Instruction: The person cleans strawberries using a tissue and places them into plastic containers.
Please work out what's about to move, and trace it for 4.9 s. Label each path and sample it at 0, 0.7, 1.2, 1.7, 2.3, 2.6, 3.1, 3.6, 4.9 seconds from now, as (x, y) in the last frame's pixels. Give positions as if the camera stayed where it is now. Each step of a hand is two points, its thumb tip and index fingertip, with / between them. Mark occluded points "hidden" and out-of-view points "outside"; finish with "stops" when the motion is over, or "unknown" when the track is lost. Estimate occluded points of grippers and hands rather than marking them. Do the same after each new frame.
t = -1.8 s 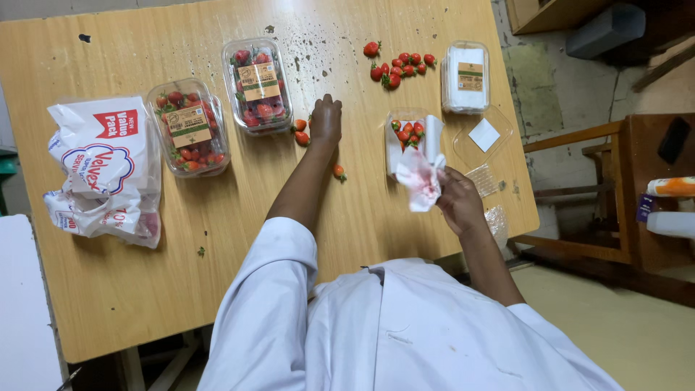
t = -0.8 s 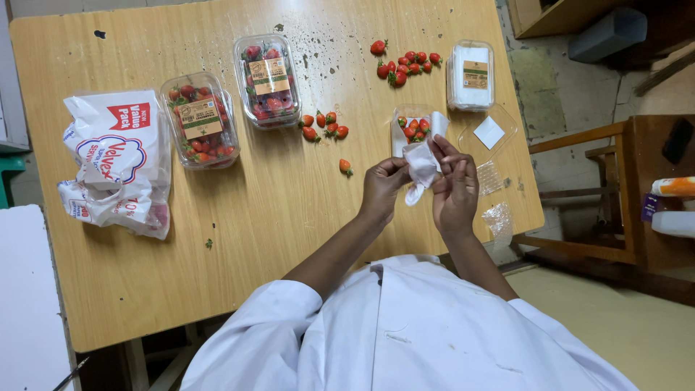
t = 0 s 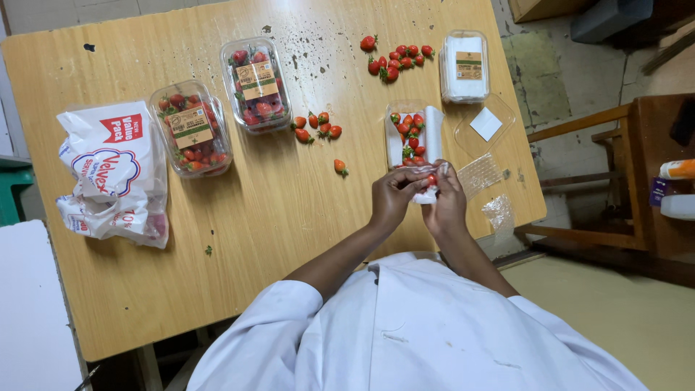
juice-stained white tissue: (428, 189) (446, 195) (441, 158) (413, 169) (434, 163) (465, 178) (445, 181) (412, 181) (442, 195)
strawberry: (335, 131) (335, 131) (404, 144) (411, 156) (421, 172) (413, 168) (403, 167) hidden hidden
strawberry: (339, 166) (339, 166) (339, 166) (339, 166) (339, 166) (339, 166) (367, 170) (400, 175) hidden
left hand: (428, 180)/(423, 176) (362, 145)/(368, 129) (400, 149)/(396, 143) (412, 168)/(410, 158) (425, 181)/(417, 154) (414, 178)/(415, 164) (346, 174)/(346, 170) (397, 180)/(396, 181) (351, 126)/(352, 116)
right hand: (442, 167)/(438, 167) (469, 184)/(461, 179) (454, 161)/(452, 144) (414, 164)/(405, 153) (436, 165)/(431, 153) (478, 171)/(474, 163) (460, 171)/(457, 164) (409, 180)/(397, 172) (454, 183)/(445, 176)

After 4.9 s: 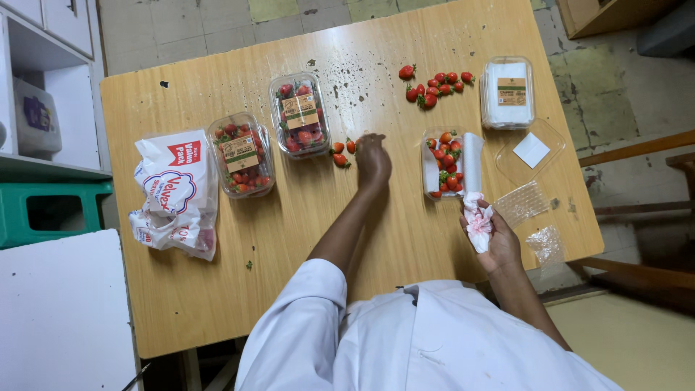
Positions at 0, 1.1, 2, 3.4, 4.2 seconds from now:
juice-stained white tissue: (477, 222) (417, 179) (472, 219) (425, 177) (480, 205)
strawberry: (356, 159) (356, 159) (356, 159) (421, 193) (444, 131)
left hand: (384, 150)/(386, 140) (416, 193)/(412, 186) (399, 152)/(404, 136) (423, 199)/(418, 188) (445, 143)/(442, 131)
right hand: (490, 210)/(481, 202) (425, 176)/(415, 165) (479, 207)/(471, 198) (445, 191)/(431, 174) (489, 190)/(485, 187)

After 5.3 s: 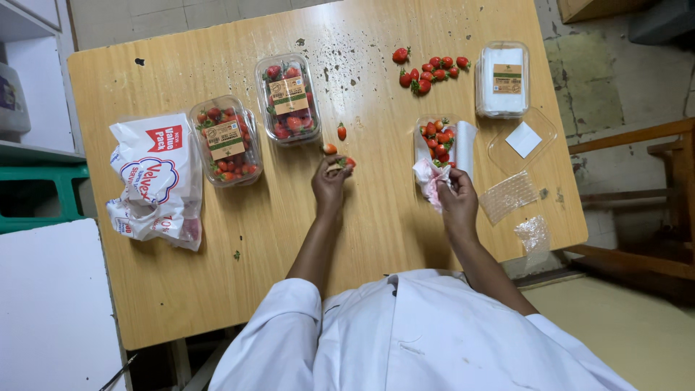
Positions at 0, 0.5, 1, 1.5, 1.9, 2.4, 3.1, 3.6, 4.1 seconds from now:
juice-stained white tissue: (431, 180) (393, 194) (418, 178) (415, 193) (447, 195) (478, 204) (414, 164) (410, 198) (501, 176)
strawberry: (346, 163) (396, 200) (406, 198) (418, 193) (428, 189) hidden hidden hidden hidden
strawberry: (329, 149) (329, 149) (329, 149) (329, 149) (329, 149) (329, 149) (408, 178) (418, 177) (428, 176)
left hand: (351, 167)/(342, 159) (390, 202)/(385, 202) (397, 202)/(394, 204) (408, 201)/(402, 201) (422, 194)/(415, 191) (415, 155)/(418, 146) (405, 189)/(404, 175) (411, 200)/(413, 194) (429, 182)/(426, 170)
right hand: (440, 183)/(446, 169) (398, 206)/(404, 184) (413, 205)/(402, 199) (428, 199)/(431, 187) (466, 193)/(464, 188) (498, 206)/(495, 203) (422, 197)/(414, 170) (416, 201)/(415, 201) (512, 178)/(516, 174)

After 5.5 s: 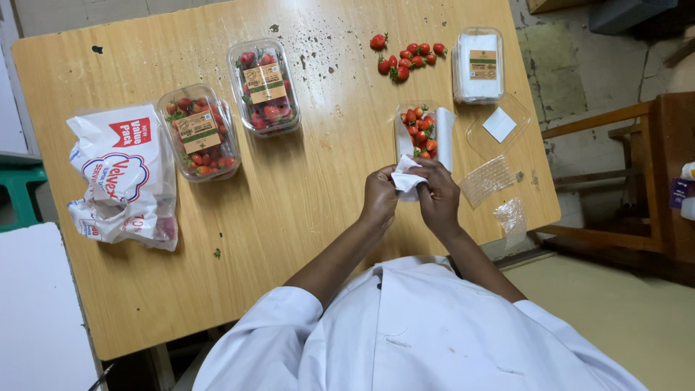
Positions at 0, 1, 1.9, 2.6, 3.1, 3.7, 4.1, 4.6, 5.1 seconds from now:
juice-stained white tissue: (407, 175) (468, 208) stops
clear plastic punnet: (421, 135) (418, 142) (357, 161) (363, 157) (359, 173) (377, 177) (386, 183) (372, 173) (338, 173)
white paper towel liner: (444, 137) (443, 139) (401, 145) (401, 150) (398, 157) (391, 192) (384, 187) (367, 173) (338, 175)
left hand: (413, 174)/(411, 168) (401, 155)/(394, 152) (327, 174)/(349, 165) (354, 186)/(368, 177) (321, 178)/(364, 164) (332, 177)/(378, 171) (342, 182)/(378, 174) (335, 175)/(366, 175) (309, 186)/(332, 172)
right hand: (419, 178)/(409, 169) (444, 167)/(438, 173) (349, 224)/(358, 212) (346, 253)/(334, 237) (398, 230)/(401, 213) (399, 221)/(397, 211) (366, 222)/(356, 193) (366, 233)/(356, 206) (459, 179)/(458, 166)

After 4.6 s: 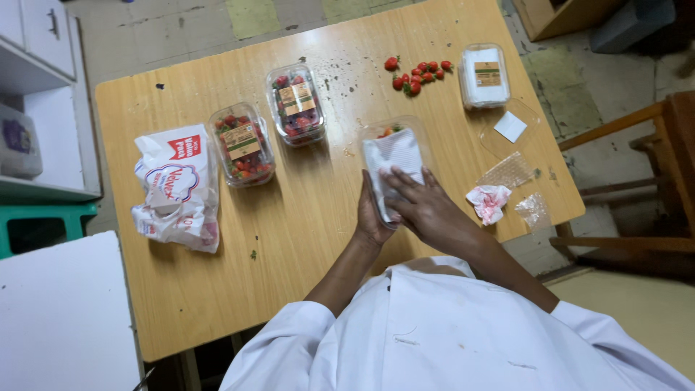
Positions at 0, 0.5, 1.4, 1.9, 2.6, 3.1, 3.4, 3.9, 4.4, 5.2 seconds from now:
clear plastic punnet: (396, 171) (366, 174) (360, 178) (362, 175) (413, 193) (414, 191) (417, 182) (416, 187) (409, 198) (417, 210)
white paper towel liner: (393, 165) (366, 175) (360, 178) (362, 177) (409, 199) (406, 196) (401, 179) (403, 185) (409, 198) (414, 209)
clear plastic lid with label: (510, 126) (510, 126) (499, 136) (454, 139) (411, 188) (412, 190) (416, 183) (417, 189) (410, 200) (420, 210)
left hand: (364, 173)/(392, 171) (340, 186)/(360, 173) (333, 187)/(350, 179) (326, 182)/(354, 174) (383, 184)/(399, 180) (385, 183)/(398, 174) (396, 179)/(392, 157) (392, 183)/(384, 156) (388, 202)/(374, 163) (402, 209)/(394, 168)
right hand: (395, 220)/(385, 196) (478, 178)/(476, 166) (477, 160)/(477, 156) (494, 139)/(495, 129) (423, 139)/(421, 136) (417, 159)/(412, 133) (389, 189)/(412, 136) (394, 197)/(400, 150) (436, 141)/(434, 135) (410, 163)/(409, 154)

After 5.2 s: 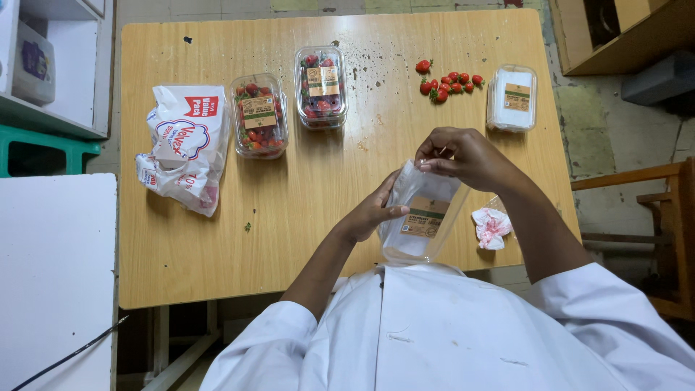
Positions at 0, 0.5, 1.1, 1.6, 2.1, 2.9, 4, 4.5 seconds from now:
clear plastic punnet: (421, 213) (417, 206) (414, 209) (384, 162) (386, 167) (385, 161) (381, 160) (376, 160)
white paper towel liner: (418, 212) (416, 206) (414, 210) (386, 163) (388, 168) (385, 162) (382, 162) (376, 161)
clear plastic lid with label: (425, 213) (418, 206) (414, 210) (386, 162) (389, 168) (386, 161) (381, 160) (378, 160)
left hand: (406, 209)/(407, 168) (396, 205)/(393, 167) (391, 210)/(391, 168) (370, 186)/(358, 158) (376, 191)/(365, 163) (386, 189)/(370, 163) (375, 190)/(373, 167) (379, 191)/(364, 163)
right hand: (424, 164)/(426, 156) (447, 151)/(446, 150) (453, 158)/(449, 160) (443, 175)/(443, 173) (447, 175)/(442, 174) (425, 199)/(430, 195) (404, 209)/(430, 153) (423, 192)/(427, 188)

